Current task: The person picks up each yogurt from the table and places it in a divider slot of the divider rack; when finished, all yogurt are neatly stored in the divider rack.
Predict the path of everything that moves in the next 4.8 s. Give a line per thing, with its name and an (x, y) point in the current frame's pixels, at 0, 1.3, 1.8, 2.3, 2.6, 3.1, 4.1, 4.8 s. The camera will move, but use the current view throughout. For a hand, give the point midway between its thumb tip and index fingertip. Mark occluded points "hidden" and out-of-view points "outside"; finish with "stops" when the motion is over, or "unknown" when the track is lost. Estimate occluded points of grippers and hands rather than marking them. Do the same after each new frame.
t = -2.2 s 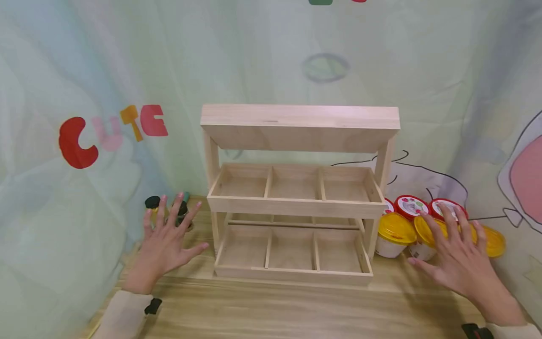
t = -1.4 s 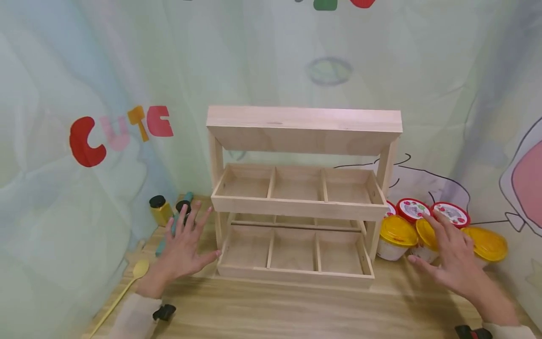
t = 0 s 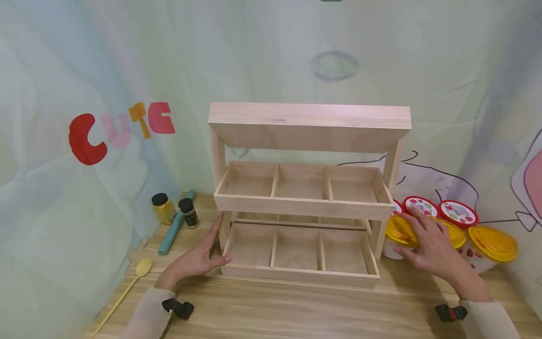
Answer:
yellow-lidded yogurt cup: (399, 236) (413, 233) (412, 239) (397, 246) (385, 251) (367, 252) (325, 246) (298, 242)
right hand: (384, 231) (401, 233) (399, 239) (382, 245) (370, 248) (352, 248) (314, 244) (290, 239)

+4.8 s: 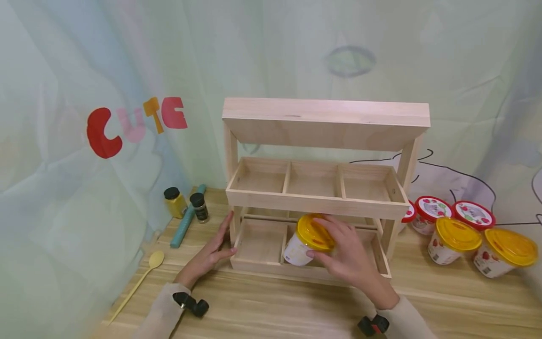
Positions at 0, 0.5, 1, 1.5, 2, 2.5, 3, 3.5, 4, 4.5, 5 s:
yellow-lidded yogurt cup: (309, 239) (292, 237) (275, 236) (265, 236) (260, 237) stops
right hand: (301, 236) (283, 232) (267, 233) (253, 235) (245, 238) (265, 239) (303, 242) (331, 249) (362, 253) (382, 249) (408, 239)

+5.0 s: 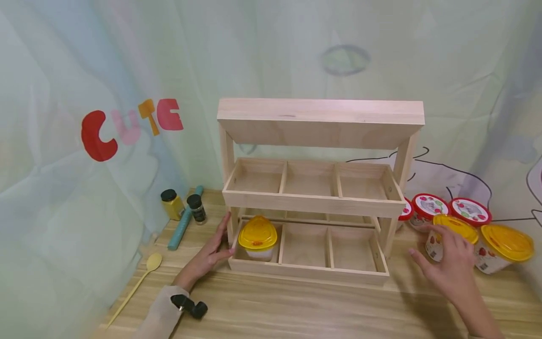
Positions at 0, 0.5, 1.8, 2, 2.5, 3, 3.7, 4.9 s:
yellow-lidded yogurt cup: (450, 238) (450, 238) (449, 239) (449, 238) (444, 242) (432, 248) (406, 253) (350, 251)
right hand: (405, 237) (424, 228) (431, 234) (432, 234) (428, 239) (415, 245) (388, 251) (337, 250)

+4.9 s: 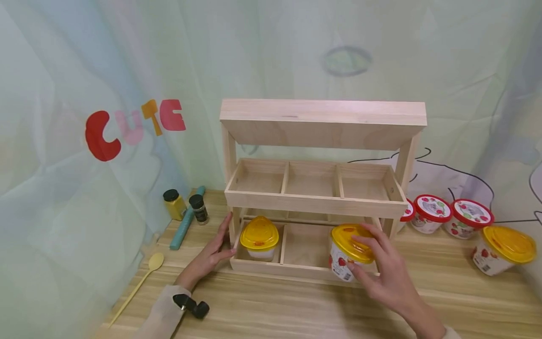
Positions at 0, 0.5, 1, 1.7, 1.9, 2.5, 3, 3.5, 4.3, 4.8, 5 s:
yellow-lidded yogurt cup: (351, 251) (335, 246) (320, 240) (313, 238) stops
right hand: (339, 250) (323, 244) (308, 239) (304, 241) (303, 241) (302, 244) (307, 241) (326, 244) (371, 245) (404, 240) (418, 238)

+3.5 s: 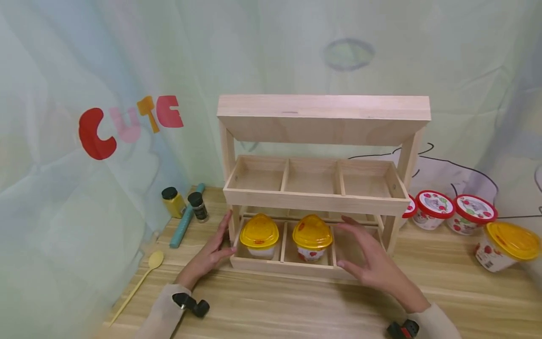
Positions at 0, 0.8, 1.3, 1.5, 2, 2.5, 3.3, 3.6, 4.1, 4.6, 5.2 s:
yellow-lidded yogurt cup: (506, 247) (506, 247) (506, 247) (506, 247) (506, 247) (506, 247) (507, 247) (506, 247) (501, 244) (490, 241) (462, 240)
right hand: (326, 242) (372, 243) (406, 238) (421, 236) (455, 236) (483, 236) (494, 241) (496, 245) (492, 242) (482, 239) (452, 241)

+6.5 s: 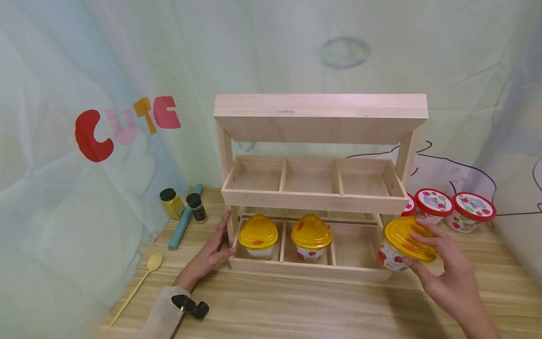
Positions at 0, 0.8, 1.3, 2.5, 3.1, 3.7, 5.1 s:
yellow-lidded yogurt cup: (407, 243) (380, 242) (367, 239) (363, 238) stops
right hand: (395, 247) (369, 247) (356, 245) (352, 245) (350, 242) (352, 240) (397, 214)

